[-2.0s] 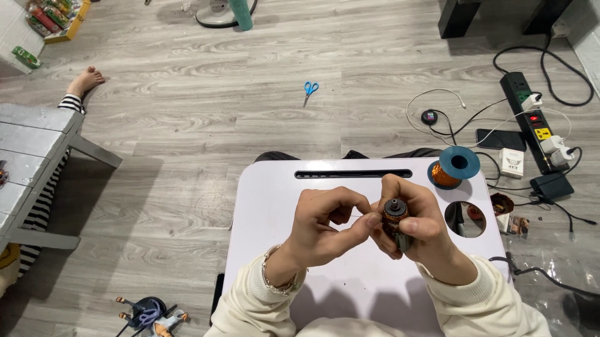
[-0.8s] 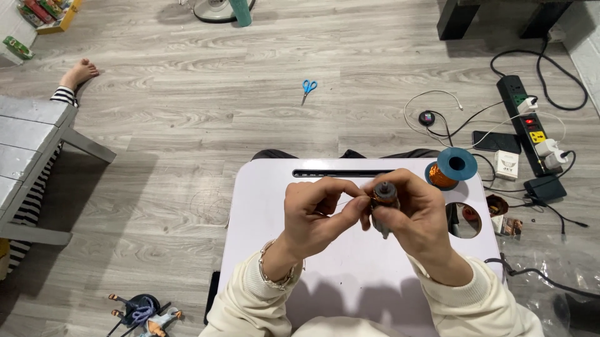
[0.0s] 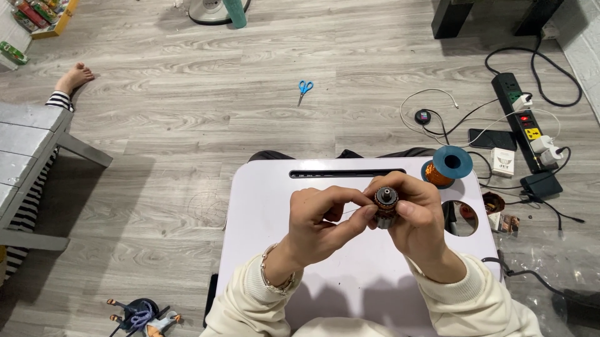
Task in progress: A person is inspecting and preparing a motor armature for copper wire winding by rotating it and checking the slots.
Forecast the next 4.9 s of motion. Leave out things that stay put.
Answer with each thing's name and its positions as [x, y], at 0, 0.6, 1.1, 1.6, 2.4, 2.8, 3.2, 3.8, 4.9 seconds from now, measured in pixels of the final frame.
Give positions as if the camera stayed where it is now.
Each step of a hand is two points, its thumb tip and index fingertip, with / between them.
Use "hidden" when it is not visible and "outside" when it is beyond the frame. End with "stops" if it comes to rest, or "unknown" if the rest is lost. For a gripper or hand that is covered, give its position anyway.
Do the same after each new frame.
left hand: [375, 208]/[374, 203] [379, 211]/[378, 207] [385, 216]/[384, 211] [372, 210]/[369, 207] [383, 217]/[380, 211] [385, 219]/[381, 214] [381, 217]/[377, 212] [372, 214]/[367, 210] [370, 216]/[366, 212]
right hand: [400, 208]/[369, 196] [394, 219]/[377, 200] [389, 224]/[378, 191] [379, 216]/[376, 196] [392, 223]/[379, 201] [389, 227]/[380, 204] [400, 224]/[379, 201] [390, 218]/[377, 196] [398, 220]/[383, 201]

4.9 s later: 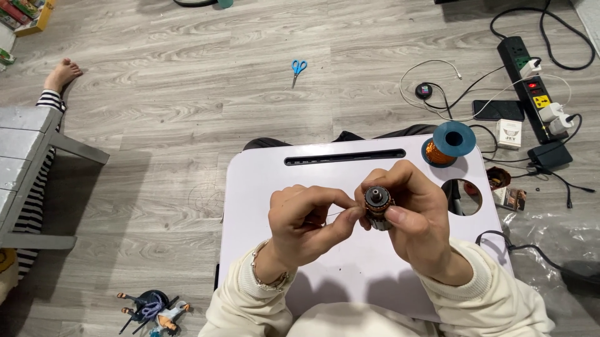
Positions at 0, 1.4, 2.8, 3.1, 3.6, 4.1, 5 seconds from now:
motor armature with copper windings: [378, 204] [383, 210] [382, 211] [384, 227] [362, 197] [362, 191] [369, 201]
left hand: [358, 210]/[353, 206] [373, 216]/[369, 212] [371, 216]/[366, 212] [372, 229]/[373, 204] [359, 207]/[358, 181] [350, 200]/[343, 180] [353, 202]/[347, 199]
right hand: [390, 210]/[374, 190] [385, 225]/[371, 199] [386, 221]/[369, 194] [397, 233]/[384, 218] [359, 215]/[352, 184] [364, 210]/[374, 182] [387, 207]/[380, 182]

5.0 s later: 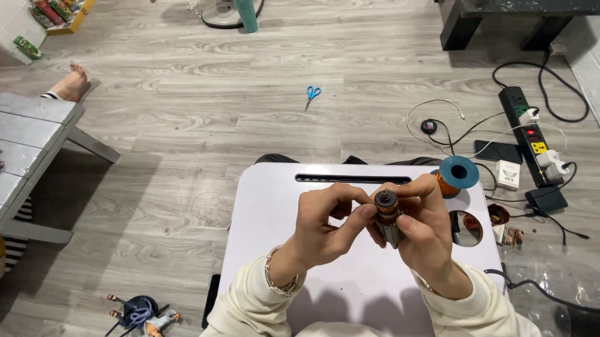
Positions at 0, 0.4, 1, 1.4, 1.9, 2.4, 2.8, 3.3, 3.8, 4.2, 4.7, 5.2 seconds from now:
motor armature with copper windings: [387, 212] [395, 216] [398, 219] [396, 220] [388, 209] [394, 215] [397, 217] [399, 217] [398, 220] [382, 207] [396, 215] [397, 218]
left hand: [373, 211]/[368, 207] [382, 219]/[376, 215] [380, 215]/[379, 217] [384, 217]/[383, 217] [380, 209]/[379, 208] [387, 216]/[385, 215] [388, 218]/[385, 217] [387, 219]/[386, 217] [386, 222]/[384, 221] [377, 209]/[374, 208] [386, 215]/[385, 214] [385, 217]/[383, 216]
right hand: [402, 220]/[398, 195] [405, 220]/[407, 203] [406, 223]/[407, 207] [399, 230]/[399, 206] [394, 218]/[383, 194] [401, 223]/[385, 204] [399, 228]/[387, 206] [397, 231]/[386, 209] [392, 238]/[393, 202] [383, 219]/[368, 193] [400, 225]/[378, 204] [397, 230]/[388, 196]

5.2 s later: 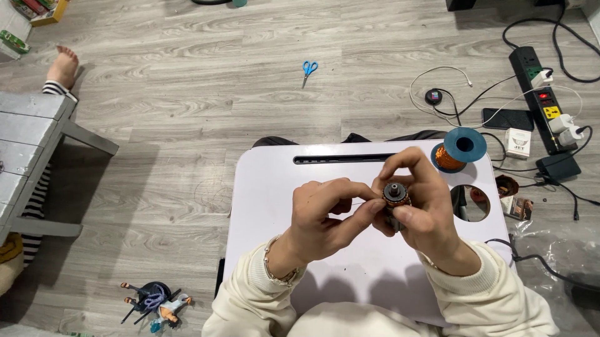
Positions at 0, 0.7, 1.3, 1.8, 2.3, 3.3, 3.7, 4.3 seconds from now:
motor armature with copper windings: [396, 199] [388, 192] [395, 200] [395, 201] [382, 191] [396, 204] [397, 202] [375, 192]
left hand: [382, 200]/[379, 199] [379, 194]/[377, 193] [382, 200]/[381, 200] [375, 197]/[374, 197] [367, 192]/[366, 192] [381, 203]/[379, 200] [381, 202]/[380, 201] [370, 196]/[365, 197]
right hand: [396, 212]/[386, 177] [397, 202]/[370, 183] [397, 212]/[380, 203] [388, 217]/[386, 187] [391, 199]/[375, 179] [406, 215]/[384, 206] [390, 219]/[380, 213] [381, 201]/[367, 179]

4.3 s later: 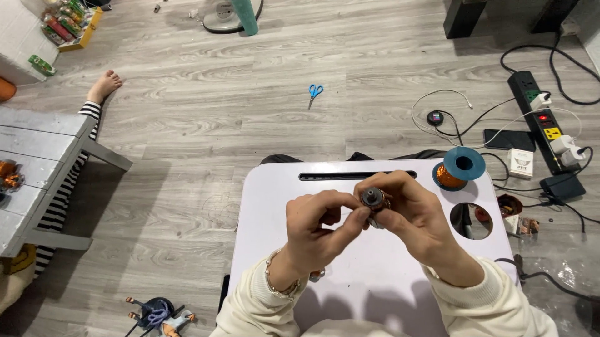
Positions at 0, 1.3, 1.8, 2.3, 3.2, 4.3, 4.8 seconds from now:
motor armature with copper windings: [375, 203] [394, 216] [393, 216] [380, 203] [393, 212] [392, 235] [375, 210]
left hand: [369, 207]/[365, 207] [376, 215]/[374, 213] [374, 217]/[372, 214] [374, 207]/[370, 205] [380, 215]/[380, 212] [382, 237]/[390, 210] [367, 223]/[367, 197]
right hand: [381, 211]/[368, 191] [400, 228]/[381, 207] [385, 236]/[386, 200] [387, 214]/[372, 191] [394, 224]/[380, 207] [394, 264]/[378, 230] [371, 228]/[368, 195]

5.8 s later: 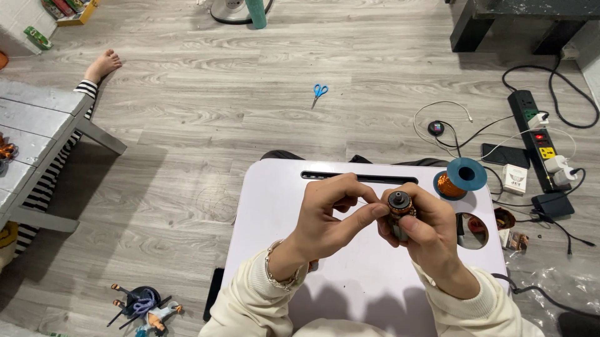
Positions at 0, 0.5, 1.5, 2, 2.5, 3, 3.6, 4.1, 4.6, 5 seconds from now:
motor armature with copper windings: [400, 209] [408, 217] [409, 227] [396, 206] [408, 212] [410, 211] [406, 220] [404, 222] [397, 212] [405, 212]
left hand: [382, 213]/[373, 210] [386, 218]/[377, 216] [392, 221]/[387, 215] [381, 205]/[381, 190] [393, 216]/[388, 209] [395, 213]/[392, 206] [393, 226]/[399, 206] [395, 231]/[402, 214] [388, 212]/[393, 188] [388, 207]/[385, 201]
right hand: [405, 223]/[389, 206] [417, 222]/[399, 213] [411, 253]/[396, 217] [406, 212]/[385, 191] [413, 219]/[389, 210] [406, 222]/[389, 218] [390, 240]/[390, 239] [394, 245]/[370, 219] [400, 218]/[376, 215] [409, 218]/[383, 214]

